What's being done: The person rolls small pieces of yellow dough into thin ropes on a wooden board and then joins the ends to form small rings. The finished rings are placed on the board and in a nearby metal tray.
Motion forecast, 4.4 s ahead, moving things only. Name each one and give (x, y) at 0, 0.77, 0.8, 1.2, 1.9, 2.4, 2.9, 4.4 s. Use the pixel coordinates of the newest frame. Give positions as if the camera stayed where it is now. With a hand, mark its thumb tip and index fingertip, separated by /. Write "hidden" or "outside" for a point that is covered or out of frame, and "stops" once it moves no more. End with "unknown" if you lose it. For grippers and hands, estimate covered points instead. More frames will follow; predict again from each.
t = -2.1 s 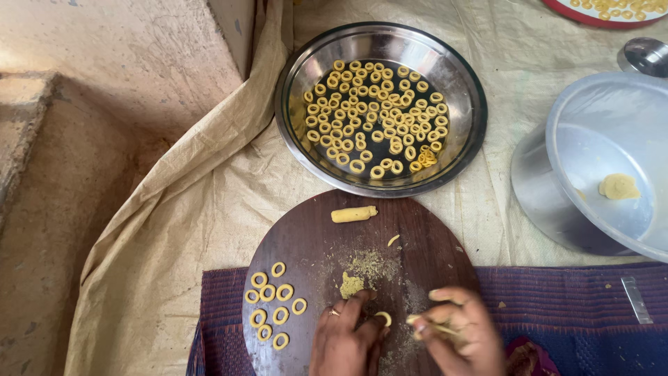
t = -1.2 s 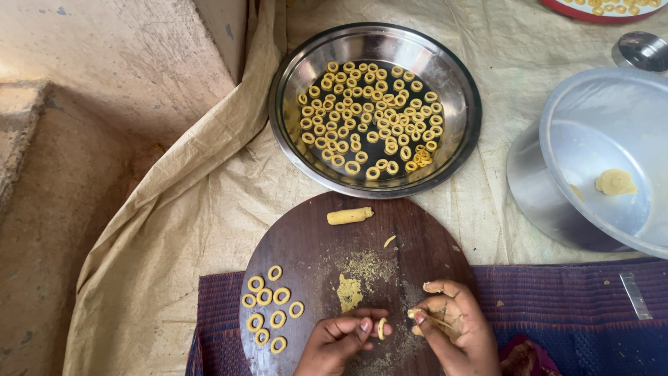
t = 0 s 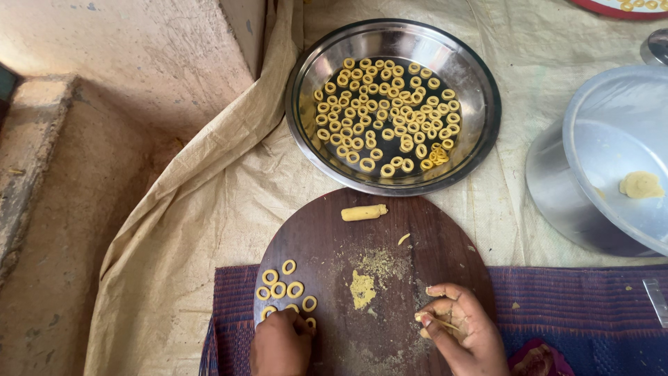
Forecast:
small thin strip of yellow dough: (436, 321) (413, 321) (412, 321) (396, 331) (406, 333) (403, 329) (403, 330) (392, 318)
left hand: (306, 330)/(304, 328) (304, 324)/(301, 321) (304, 324)/(301, 321) (384, 337)/(384, 320) (393, 350)/(399, 337) (386, 337)/(398, 341) (390, 352)/(396, 342) (377, 332)/(386, 329)
right hand: (429, 320)/(431, 291) (429, 323)/(419, 298) (428, 325)/(418, 297) (413, 339)/(407, 295) (424, 334)/(416, 319) (422, 334)/(415, 320) (417, 332)/(410, 320) (425, 323)/(415, 312)

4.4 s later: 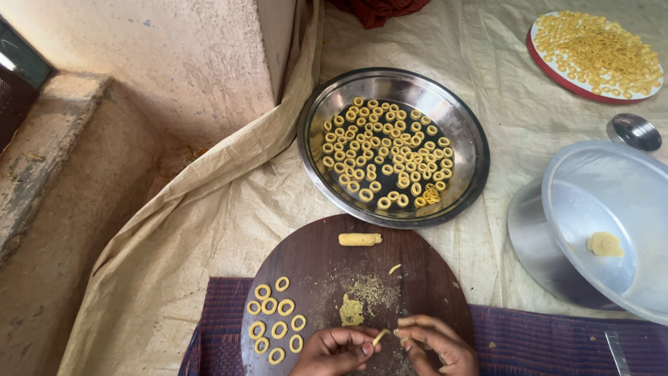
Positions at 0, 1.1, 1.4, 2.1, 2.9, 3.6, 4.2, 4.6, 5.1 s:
small thin strip of yellow dough: (381, 335) (383, 342) (384, 340) (390, 342) (390, 355) (391, 353) (388, 350) (392, 355) (386, 351)
left hand: (366, 348)/(375, 346) (367, 352)/(377, 345) (372, 346)/(378, 337) (381, 351)/(385, 338) (378, 358)/(381, 352) (376, 359)/(381, 356) (376, 358)/(381, 354) (375, 355)/(381, 352) (374, 353)/(381, 351)
right hand: (410, 344)/(402, 333) (397, 350)/(395, 336) (399, 354)/(394, 337) (399, 359)/(405, 321) (411, 349)/(400, 327) (406, 354)/(392, 344) (399, 361)/(393, 347) (398, 364)/(393, 352) (398, 359)/(393, 345)

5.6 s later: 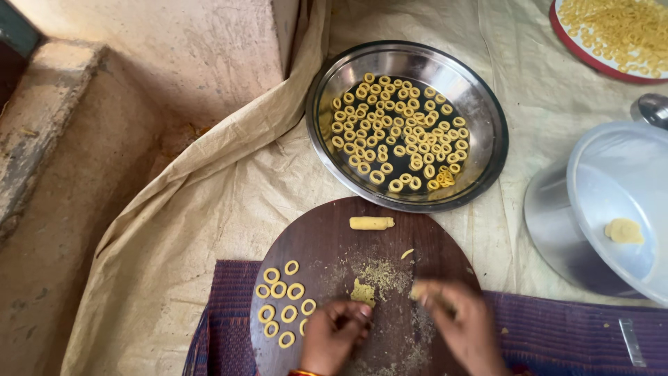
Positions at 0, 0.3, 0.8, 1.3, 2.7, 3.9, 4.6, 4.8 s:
small thin strip of yellow dough: (417, 291) (406, 250) (405, 238) (404, 244) stops
long roll of yellow dough: (372, 222) (372, 222) (372, 222) (372, 222) hidden (349, 309) (348, 298) (347, 323)
left hand: (367, 314)/(368, 315) (328, 290)/(332, 292) (284, 283)/(284, 281) (271, 287)/(264, 285) (247, 304)/(246, 302) (250, 317)/(250, 303) (320, 312)/(307, 269) (311, 303)/(302, 271)
right hand: (425, 299)/(422, 285) (417, 259)/(408, 241) (418, 271)/(406, 246) (408, 254)/(413, 221) (343, 305)/(355, 258) (331, 274)/(336, 232) (331, 260)/(332, 219) (346, 305)/(345, 264)

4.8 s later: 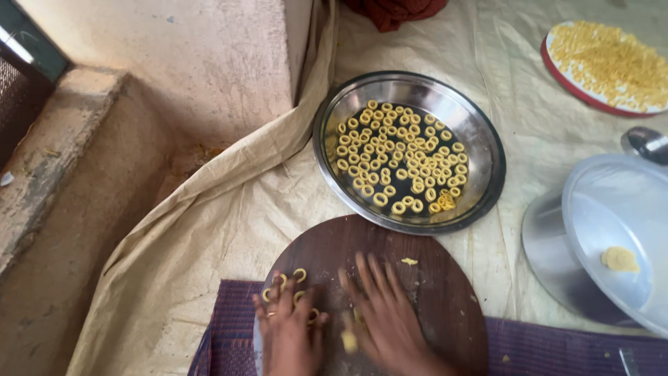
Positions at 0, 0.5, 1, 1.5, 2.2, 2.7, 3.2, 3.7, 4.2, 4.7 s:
long roll of yellow dough: (353, 339) (404, 320) (411, 367) (408, 361) (392, 375) (399, 359) (392, 357) (365, 328) (369, 354) (397, 342)
short tapered piece of yellow dough: hidden hidden hidden hidden hidden hidden hidden (461, 283) (419, 277) (419, 277)
left hand: (320, 318)/(311, 287) (308, 313)/(289, 273) (302, 307)/(292, 276) (290, 293)/(276, 267) (365, 344)/(367, 322) (387, 368)/(390, 357) (384, 361)/(386, 353) (362, 327)/(373, 324) (361, 323)/(372, 322) (375, 353)/(373, 346)
right hand: (353, 321)/(353, 280) (329, 324)/(331, 283) (341, 373)/(335, 344) outside/(352, 353) (399, 374)/(396, 331) (398, 374)/(393, 356) (404, 365)/(395, 353) (454, 290)/(456, 271) (421, 301)/(411, 291) (400, 349)/(390, 334)

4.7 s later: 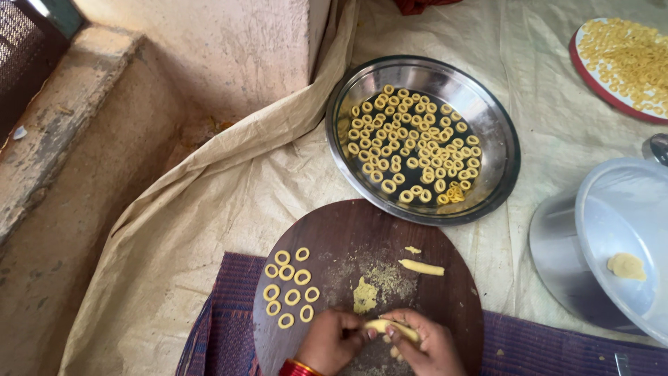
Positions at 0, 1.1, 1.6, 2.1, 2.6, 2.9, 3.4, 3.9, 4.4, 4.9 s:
long roll of yellow dough: (391, 328) hidden (398, 337) (350, 330) (379, 367) (370, 357) (399, 328) (403, 344) (406, 360) (363, 321)
left hand: (369, 336)/(368, 329) (340, 291)/(335, 264) (318, 277)/(299, 244) (324, 282)/(302, 248) (320, 277)/(298, 243) (303, 272)/(277, 237) (289, 270)/(265, 239) (263, 270)/(240, 245) (255, 270)/(229, 249) (266, 264)/(237, 245)
right hand: (394, 334)/(385, 319) (360, 357)/(358, 345) (339, 328)/(342, 300) (335, 291)/(335, 253) (371, 351)/(365, 314) (369, 340)/(372, 299) (330, 341)/(327, 309) unknown

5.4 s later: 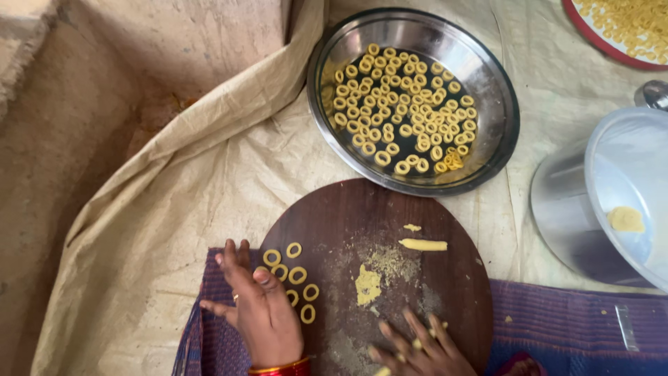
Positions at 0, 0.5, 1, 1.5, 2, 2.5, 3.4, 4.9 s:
long roll of yellow dough: (411, 349) (404, 359) (378, 302) (418, 349) (426, 337) (419, 334) (399, 344) (399, 344)
short tapered piece of yellow dough: (424, 244) (424, 244) (424, 244) (424, 244) (424, 244) (422, 266) (401, 216) (410, 223)
left hand: (257, 270)/(225, 247) (246, 272)/(220, 249) (241, 270)/(214, 248) (368, 334)/(354, 314) (367, 367)/(368, 360) (372, 351)/(365, 338) (223, 277)/(229, 272) (233, 264)/(220, 258)
right hand: (386, 374)/(376, 340) (403, 367)/(396, 317) (373, 278)/(362, 239) (456, 334)/(442, 310) (464, 333)/(454, 312) (433, 256)/(426, 245) (405, 225)/(401, 207) (477, 261)/(489, 276)

